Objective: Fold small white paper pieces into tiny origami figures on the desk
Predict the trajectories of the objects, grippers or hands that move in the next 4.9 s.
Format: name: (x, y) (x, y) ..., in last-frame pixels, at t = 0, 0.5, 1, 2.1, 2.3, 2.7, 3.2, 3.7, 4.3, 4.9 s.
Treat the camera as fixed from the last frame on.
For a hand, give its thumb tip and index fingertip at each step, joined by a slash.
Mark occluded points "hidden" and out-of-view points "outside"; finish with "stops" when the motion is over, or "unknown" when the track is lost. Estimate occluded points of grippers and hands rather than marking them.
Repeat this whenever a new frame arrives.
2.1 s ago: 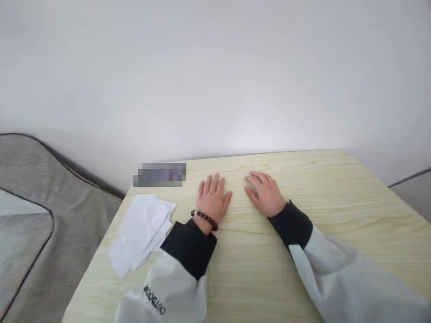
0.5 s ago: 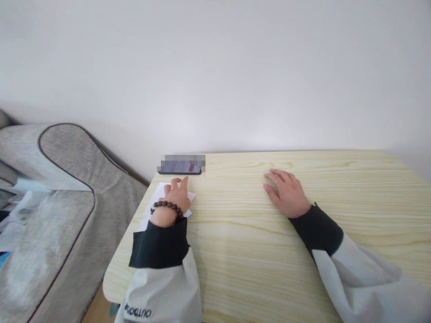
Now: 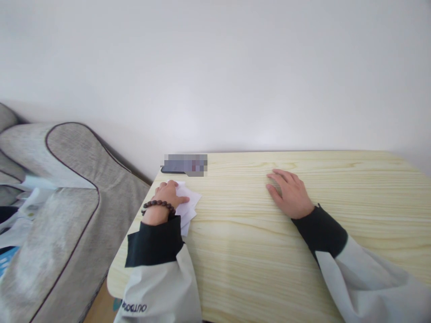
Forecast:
small white paper square: (182, 194) (176, 195) (184, 199) (246, 182) (255, 183) (256, 187) (256, 187) (257, 188) (259, 181) (259, 182)
left hand: (186, 198)/(177, 186) (175, 185)/(172, 184) (181, 192)/(173, 187) (236, 169)/(233, 166) (253, 178)/(242, 164) (256, 179)/(250, 177) (257, 184)/(254, 178) (256, 182)/(256, 183) (254, 177)/(248, 170) (259, 184)/(256, 174)
right hand: (270, 185)/(268, 176) (270, 185)/(267, 176) (270, 185)/(268, 177) (264, 186)/(259, 175) (261, 184)/(265, 167) (260, 186)/(265, 192) (262, 185)/(266, 188) (264, 184)/(266, 185) (269, 178)/(276, 157) (264, 183)/(262, 172)

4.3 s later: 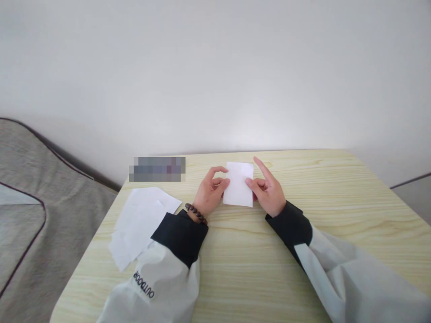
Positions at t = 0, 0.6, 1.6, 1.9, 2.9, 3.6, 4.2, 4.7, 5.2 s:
left hand: (232, 181)/(227, 173) (238, 187)/(235, 176) (240, 188)/(235, 184) (238, 184)/(234, 184) (239, 184)/(236, 190) (240, 189)/(235, 193) (233, 186)/(235, 171) (236, 190)/(239, 180) (235, 189)/(239, 182)
right hand: (247, 180)/(254, 159) (243, 186)/(241, 174) (243, 184)/(242, 186) (243, 185)/(242, 186) (245, 182)/(244, 185) (241, 187)/(241, 188) (244, 184)/(242, 184) (247, 182)/(241, 183) (250, 190)/(239, 187)

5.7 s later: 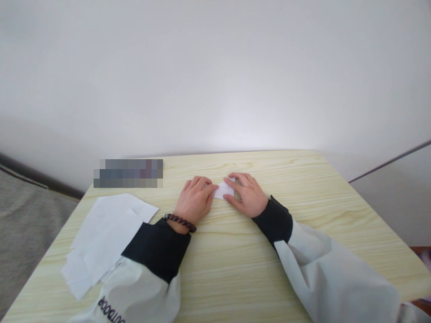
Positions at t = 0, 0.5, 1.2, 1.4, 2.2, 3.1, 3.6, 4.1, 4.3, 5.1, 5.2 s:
small white paper square: (224, 190) (227, 188) (226, 185) (227, 184) (226, 181) (226, 182) (226, 185) (225, 190) (223, 191) stops
left hand: (213, 191)/(219, 188) (211, 196)/(224, 189) (217, 197)/(223, 191) (216, 197)/(224, 191) (218, 197)/(225, 185) (221, 200)/(230, 193) (221, 200)/(229, 197) (219, 196)/(221, 184) stops
right hand: (225, 196)/(223, 180) (232, 187)/(230, 175) (225, 199)/(227, 186) (225, 199)/(228, 187) (232, 186)/(231, 189) (230, 186)/(232, 179) (231, 186)/(231, 179) (226, 193)/(229, 186) (225, 193)/(229, 184) (227, 191)/(226, 186) (227, 191)/(226, 188)

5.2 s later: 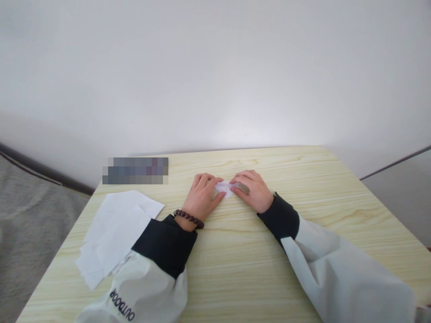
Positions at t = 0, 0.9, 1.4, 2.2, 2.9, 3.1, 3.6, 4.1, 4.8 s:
right hand: (232, 188)/(231, 185) (232, 187)/(230, 175) (231, 188)/(229, 180) (232, 187)/(229, 184) (234, 190)/(228, 190) (235, 190)/(228, 192) (234, 188)/(232, 188) stops

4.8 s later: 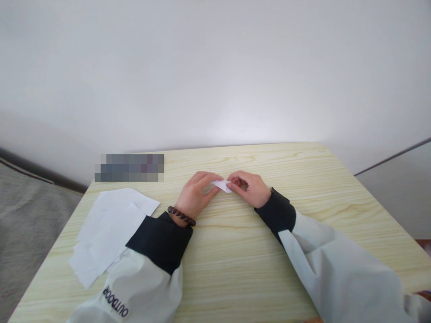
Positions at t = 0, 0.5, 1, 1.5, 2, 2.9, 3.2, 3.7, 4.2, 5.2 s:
small white paper square: (222, 186) (221, 183) (223, 184) (221, 183) (223, 183) (223, 187) (220, 189) (224, 182) (224, 179) (219, 174)
right hand: (228, 186)/(228, 183) (230, 190)/(227, 185) (229, 184)/(227, 180) (233, 185)/(228, 186) (233, 182)/(229, 187) (228, 184)/(228, 182) (226, 186)/(227, 186) (230, 179)/(233, 178) (230, 180)/(233, 178) (232, 179)/(225, 173)

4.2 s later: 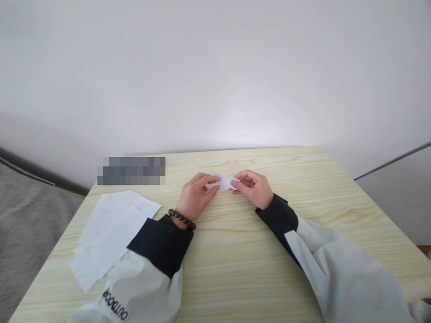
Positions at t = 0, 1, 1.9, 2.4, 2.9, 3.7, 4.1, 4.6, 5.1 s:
small white paper square: (226, 182) (220, 178) (224, 189) (225, 193) (225, 193) (225, 190) (224, 191) stops
left hand: (218, 186)/(221, 181) (214, 185)/(220, 182) (218, 188)/(217, 187) (214, 193)/(222, 191) (219, 192)/(220, 189) (220, 188)/(220, 188) (220, 189)/(220, 190) (224, 193)/(224, 191) (223, 192)/(226, 194)
right hand: (231, 183)/(234, 181) (233, 183)/(226, 176) (231, 185)/(233, 186) (237, 190)/(230, 192) (231, 190)/(231, 191) (231, 190)/(231, 192) (230, 190)/(228, 185) (230, 191)/(230, 193) (229, 193)/(228, 195)

